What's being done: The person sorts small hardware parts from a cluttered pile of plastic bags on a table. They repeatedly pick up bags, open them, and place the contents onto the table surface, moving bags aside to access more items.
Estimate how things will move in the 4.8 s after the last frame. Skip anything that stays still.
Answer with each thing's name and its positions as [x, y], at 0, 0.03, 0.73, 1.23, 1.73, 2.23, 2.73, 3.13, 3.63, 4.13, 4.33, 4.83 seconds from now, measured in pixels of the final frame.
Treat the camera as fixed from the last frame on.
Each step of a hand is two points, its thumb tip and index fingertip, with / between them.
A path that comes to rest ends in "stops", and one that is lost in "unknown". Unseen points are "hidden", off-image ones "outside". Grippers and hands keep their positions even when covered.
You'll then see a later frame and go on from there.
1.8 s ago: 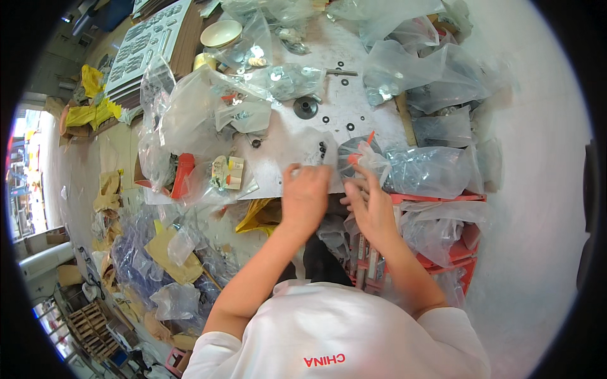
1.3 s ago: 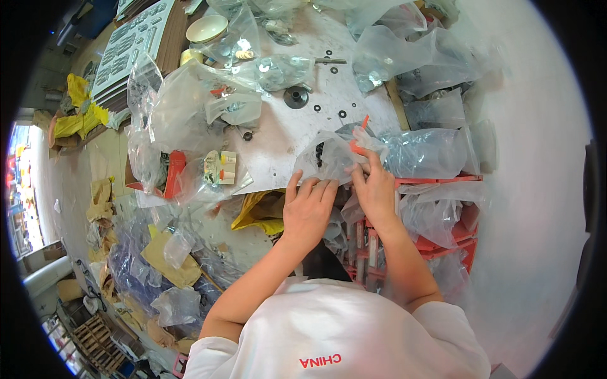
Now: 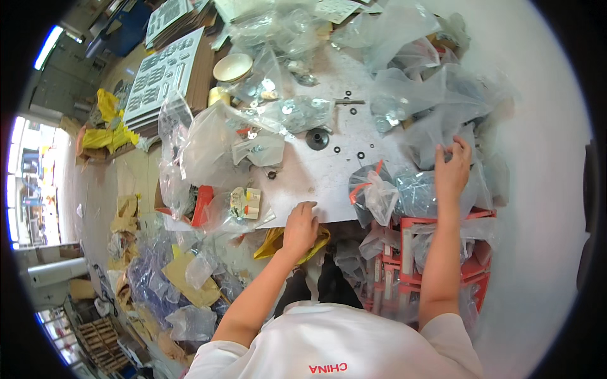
small clear bag with a few black parts: [438, 140] [438, 144] [447, 157] stops
large clear bag for black washers: [212, 147] [212, 147] [212, 147] [235, 148] [186, 122] [311, 189] [355, 234] [346, 229] [348, 252] [341, 197] [325, 172] [324, 186]
handful of black washers: hidden hidden hidden hidden hidden hidden [310, 245] [298, 244] [304, 253] [309, 217] [311, 205] [314, 181]
left hand: [315, 214]/[314, 198] [310, 216]/[309, 200] [292, 187]/[284, 178] [302, 194]/[291, 178] [296, 189]/[290, 180] [278, 186]/[302, 177] [303, 230]/[318, 231] [288, 226]/[306, 224] [302, 231]/[321, 229] [291, 212]/[310, 203] [326, 209]/[330, 198] [295, 173]/[292, 164]
right hand: [440, 146]/[446, 152] [443, 146]/[449, 153] [229, 171]/[210, 159] [238, 175]/[224, 171] [191, 118]/[180, 110] [275, 232]/[251, 217] [322, 244]/[324, 235] [336, 249]/[333, 235] [358, 297]/[348, 271] [303, 246]/[298, 230] [299, 213]/[294, 205] [470, 106]/[465, 93]

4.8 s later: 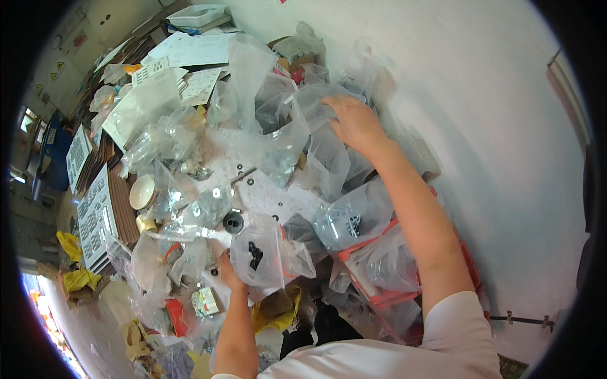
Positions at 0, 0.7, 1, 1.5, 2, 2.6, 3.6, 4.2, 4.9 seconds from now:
large clear bag for black washers: [267, 254] [267, 276] [272, 277] [279, 273] [281, 273] [288, 263] [257, 258] [257, 279] [261, 325]
handful of black washers: [254, 256] [259, 267] [262, 269] hidden hidden hidden hidden [247, 278] [230, 323]
clear bag of black metal parts: [324, 114] [318, 134] [309, 118] stops
open clear bag of dark washers: [273, 106] [273, 106] [271, 104] [278, 110] [279, 118] [300, 113] [274, 105] [267, 114] [267, 114]
left hand: [235, 259]/[229, 252] [238, 264]/[232, 260] [240, 264]/[233, 260] [239, 266]/[235, 260] [239, 265]/[238, 260] [243, 259]/[240, 258] [242, 269]/[241, 255] [261, 317]/[256, 303] [205, 322]/[213, 304]
right hand: [335, 118]/[325, 108] [314, 170]/[303, 161] [278, 90]/[284, 86] [287, 82]/[287, 78] [287, 126]/[280, 130] [287, 105]/[281, 97] [265, 89]/[268, 91] [238, 269]/[225, 246] [232, 322]/[221, 306]

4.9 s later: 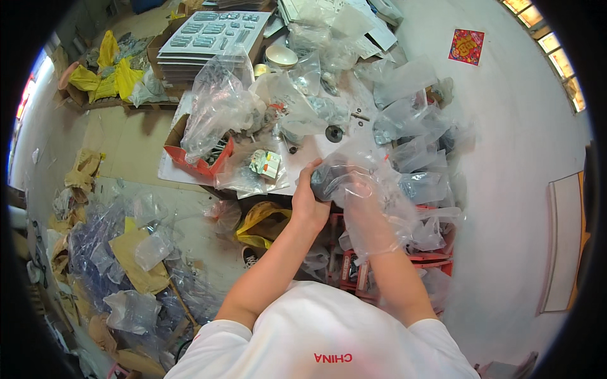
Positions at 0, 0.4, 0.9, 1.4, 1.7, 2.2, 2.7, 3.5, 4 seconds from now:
large clear bag for black washers: [360, 194] [321, 214] [261, 188] [59, 260] hidden hidden hidden hidden hidden
handful of black washers: [327, 180] [307, 189] [282, 201] [368, 168] [443, 115] [415, 111] [408, 109] hidden hidden
left hand: [306, 164]/[320, 158] [326, 191]/[319, 175] [201, 155]/[206, 152] [92, 276]/[100, 281] [235, 206]/[231, 194] [312, 185]/[316, 178] [313, 173]/[313, 169] [321, 176]/[320, 171] [320, 180]/[318, 176]
right hand: [337, 178]/[340, 161] [314, 183]/[304, 174] [288, 185]/[278, 183] [377, 154]/[373, 147] [450, 112]/[449, 105] [423, 112]/[418, 106] [415, 108]/[411, 103] [349, 72]/[346, 71] [286, 76]/[288, 73]

